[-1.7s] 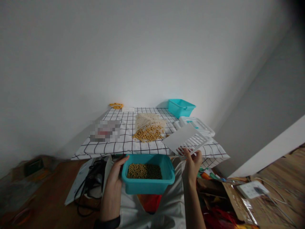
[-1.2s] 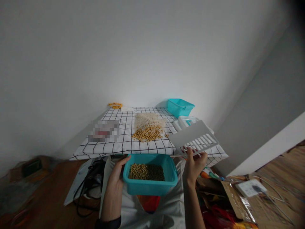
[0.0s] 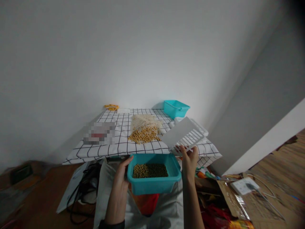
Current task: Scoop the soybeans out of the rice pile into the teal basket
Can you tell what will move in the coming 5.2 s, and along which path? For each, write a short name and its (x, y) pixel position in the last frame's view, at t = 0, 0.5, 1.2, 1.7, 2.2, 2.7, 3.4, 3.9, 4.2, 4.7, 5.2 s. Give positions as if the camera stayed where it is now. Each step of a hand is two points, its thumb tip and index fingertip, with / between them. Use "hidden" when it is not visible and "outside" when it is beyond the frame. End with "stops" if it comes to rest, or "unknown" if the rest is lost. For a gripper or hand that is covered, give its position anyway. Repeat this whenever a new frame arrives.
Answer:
white slotted plastic scraper: (183, 135) (183, 134) (175, 132) (174, 133) (189, 134) (189, 134) (180, 129) (185, 134) (183, 136) (190, 137) (188, 136)
right hand: (182, 144)/(183, 142) (181, 144)/(182, 141) (177, 143)/(177, 140) (177, 145)/(176, 142) (187, 143)/(188, 141) (188, 140)/(190, 140) (181, 139)/(182, 137) (185, 144)/(186, 142) (184, 145)/(183, 143) (190, 146)/(191, 144) (188, 146)/(189, 144)

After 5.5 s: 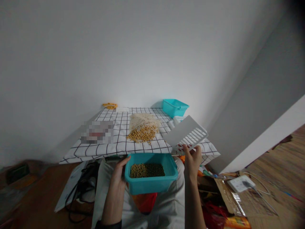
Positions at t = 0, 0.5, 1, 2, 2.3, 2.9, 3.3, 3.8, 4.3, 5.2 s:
teal basket with soybeans: (151, 173) (152, 172) (150, 173) (147, 173) stops
white slotted plastic scraper: (186, 134) (182, 138) (175, 134) (168, 133) (167, 133) (167, 134) (167, 134) (167, 136) (166, 134) (163, 132)
left hand: (131, 154)/(133, 155) (131, 153)/(133, 154) (130, 154)/(132, 154) (126, 154)/(128, 153) (125, 154)/(127, 154) unknown
right hand: (186, 144)/(187, 142) (186, 146)/(186, 144) (177, 144)/(177, 142) (171, 145)/(171, 142) (170, 146)/(170, 143) (170, 146)/(170, 143) (170, 147)/(170, 144) (172, 147)/(172, 145) (170, 146)/(170, 144) (165, 145)/(165, 143)

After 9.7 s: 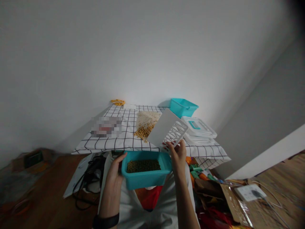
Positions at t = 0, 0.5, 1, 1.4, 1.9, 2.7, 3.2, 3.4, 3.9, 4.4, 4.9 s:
white slotted plastic scraper: (167, 130) (166, 130) (165, 130) (164, 131) (176, 133) (177, 129) (180, 130) (177, 130) (178, 129) (180, 131) (175, 130)
right hand: (169, 142)/(169, 139) (168, 141)/(168, 139) (167, 143)/(167, 141) (168, 144)/(167, 142) (177, 145)/(177, 142) (176, 140)/(178, 137) (178, 141)/(180, 138) (177, 141)/(178, 138) (177, 141)/(180, 139) (176, 140)/(178, 139) (171, 141)/(173, 139)

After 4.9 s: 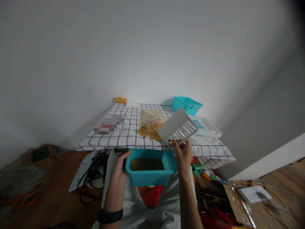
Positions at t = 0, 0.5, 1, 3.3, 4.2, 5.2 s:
white slotted plastic scraper: (178, 128) (184, 130) (179, 131) (184, 135) stops
right hand: (174, 139)/(176, 137) (181, 142)/(183, 140) (176, 143)/(178, 140) (185, 146)/(186, 144) stops

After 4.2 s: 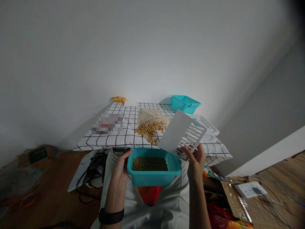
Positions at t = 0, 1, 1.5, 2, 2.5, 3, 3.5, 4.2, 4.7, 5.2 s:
white slotted plastic scraper: (182, 134) (184, 133) (187, 135) (183, 133) (174, 131) (178, 133) (178, 130) (175, 130) (175, 130) (177, 132)
right hand: (185, 146)/(186, 143) (186, 145)/(187, 143) (190, 146)/(191, 144) (186, 145)/(186, 143) (176, 144)/(177, 141) (180, 144)/(180, 142) (179, 143)/(179, 140) (177, 143)/(177, 140) (177, 143)/(178, 140) (180, 144)/(180, 141)

